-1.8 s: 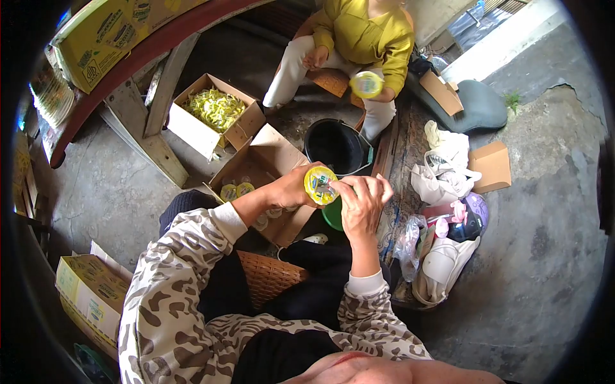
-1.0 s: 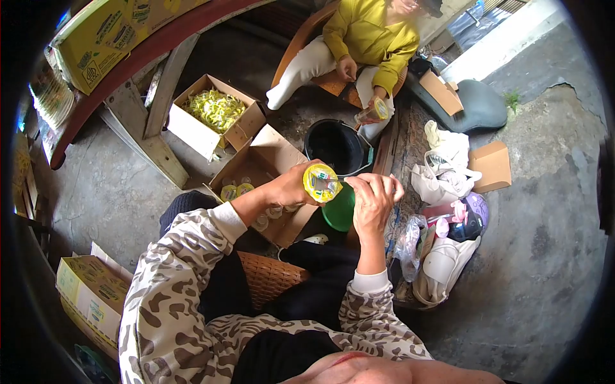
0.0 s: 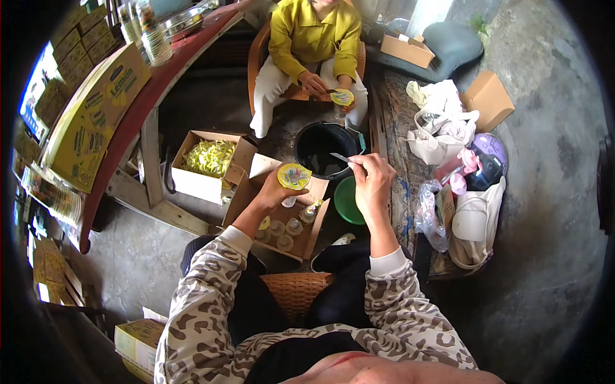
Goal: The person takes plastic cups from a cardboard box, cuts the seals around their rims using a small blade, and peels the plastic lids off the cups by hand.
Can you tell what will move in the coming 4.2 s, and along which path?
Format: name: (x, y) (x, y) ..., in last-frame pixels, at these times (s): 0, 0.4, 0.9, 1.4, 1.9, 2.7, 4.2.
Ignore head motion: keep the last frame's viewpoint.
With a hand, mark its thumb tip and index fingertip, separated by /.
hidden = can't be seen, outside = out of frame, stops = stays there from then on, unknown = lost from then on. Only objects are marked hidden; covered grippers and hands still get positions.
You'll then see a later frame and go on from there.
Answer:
plastic cup with yellow film lid: (293, 179) (304, 169) (316, 160) (317, 165) (317, 166) (315, 166) (296, 150)
small metal blade: (341, 157) (349, 155) (360, 150) (357, 152) (356, 150) stops
left hand: (307, 193)/(300, 170) (318, 179)/(312, 167) (324, 170)/(308, 155) (313, 175)/(314, 160) (315, 170)/(312, 159) (314, 173)/(312, 162) (303, 168)/(294, 151)
right hand: (352, 163)/(352, 160) (359, 162)/(360, 159) (370, 158)/(370, 154) (366, 158)/(367, 155) (364, 157)/(367, 153) (359, 160)/(362, 155) (359, 157)/(361, 153)

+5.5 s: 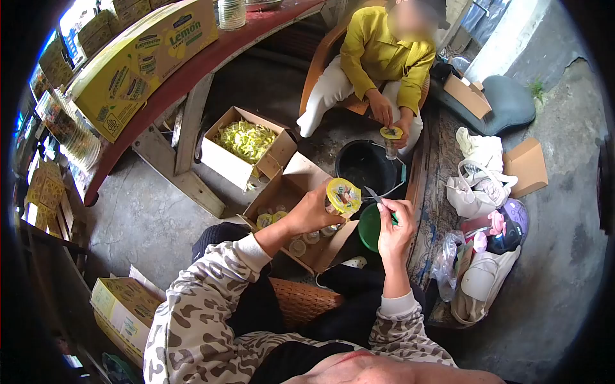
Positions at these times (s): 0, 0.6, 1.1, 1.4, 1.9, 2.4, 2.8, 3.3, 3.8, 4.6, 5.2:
plastic cup with yellow film lid: (341, 197) (342, 200) (343, 200) (342, 200) (341, 202) (339, 200) (339, 202) (338, 204) (334, 206) (334, 208) (333, 196)
small metal blade: (373, 195) (357, 201) (357, 200) (356, 200) (357, 201) (358, 203) (352, 205) (349, 210) (345, 213) (345, 213) (405, 192)
left hand: (345, 220)/(343, 186) (353, 220)/(346, 191) (351, 223)/(344, 188) (350, 220)/(342, 190) (351, 221)/(344, 192) (348, 215)/(342, 187) (346, 220)/(342, 190) (341, 223)/(338, 198) (335, 227)/(339, 212) (334, 228)/(340, 212) (342, 213)/(338, 191)
right hand: (381, 206)/(384, 201) (370, 212)/(369, 206) (370, 210)/(371, 206) (369, 211)/(370, 206) (370, 210)/(372, 206) (371, 211)/(371, 206) (366, 218)/(363, 210) (362, 218)/(359, 212) (358, 221)/(355, 215) (358, 222)/(355, 217) (410, 202)/(412, 198)

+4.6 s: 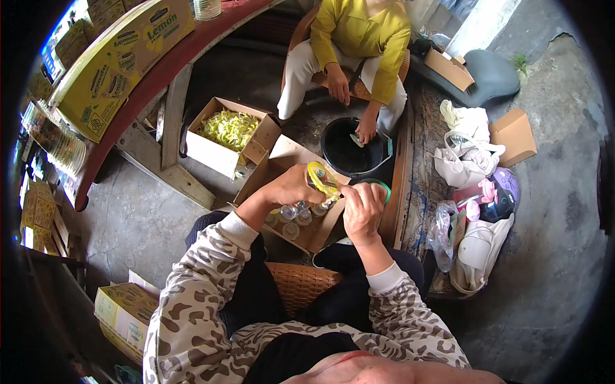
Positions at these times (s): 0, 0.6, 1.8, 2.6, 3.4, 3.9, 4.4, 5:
plastic cup with yellow film lid: (321, 181) (318, 170) (317, 158) (329, 184) (333, 198) (337, 198) (332, 201) (338, 207)
small metal blade: (332, 185) (391, 162) hidden hidden hidden hidden hidden hidden
left hand: (322, 201)/(327, 186) (329, 186)/(323, 165) (331, 177)/(318, 147) (335, 200)/(331, 174) (336, 220)/(340, 197) (339, 215)/(341, 191) (332, 220)/(338, 195) (335, 226)/(341, 200)
right hand: (346, 193)/(342, 188) (398, 171)/(399, 167) (437, 215)/(438, 214) (337, 184)/(341, 169) (337, 190)/(337, 186) (343, 183)/(344, 183) (338, 189)/(345, 187) (344, 186)/(346, 187)

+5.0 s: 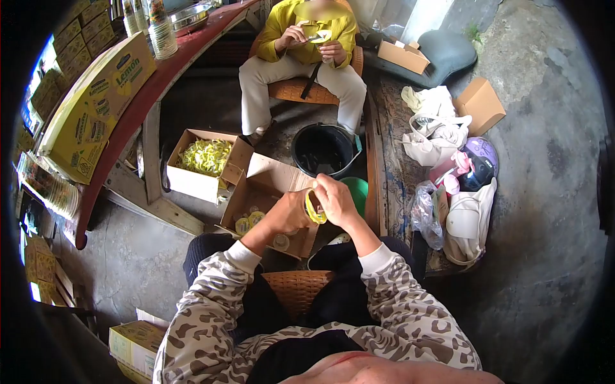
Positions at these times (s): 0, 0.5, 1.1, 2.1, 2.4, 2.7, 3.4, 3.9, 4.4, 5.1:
plastic cup with yellow film lid: (313, 206) (303, 204) (310, 207) (318, 204) (318, 204) (314, 208) (325, 217) (311, 202) stops
left hand: (315, 225)/(315, 200) (313, 223)/(308, 191) (315, 226)/(314, 205) (326, 215)/(315, 197) (327, 215)/(315, 196) (320, 227)/(318, 201) (334, 231)/(328, 207) (320, 215)/(311, 195) (317, 220)/(311, 193) (312, 223)/(306, 196)
right hand: (314, 186)/(317, 187) (300, 194)/(306, 190) (305, 188)/(312, 191) (330, 172)/(327, 178) (330, 169)/(325, 174) (321, 174)/(318, 180) (365, 159)/(360, 163) (307, 199)/(317, 182) (313, 191)/(315, 186) (310, 195)/(315, 188)

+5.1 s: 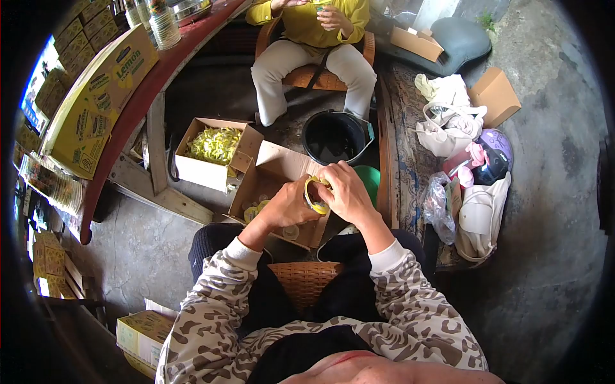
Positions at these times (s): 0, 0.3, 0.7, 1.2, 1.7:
left hand: (321, 215)/(315, 186) (319, 217)/(317, 193) (320, 218)/(318, 190) (329, 204)/(318, 183) (317, 208)/(312, 193)
right hand: (319, 185)/(324, 179) (320, 190)/(323, 184) (323, 185)/(323, 179) (324, 174)/(329, 172) (321, 189)/(323, 182)

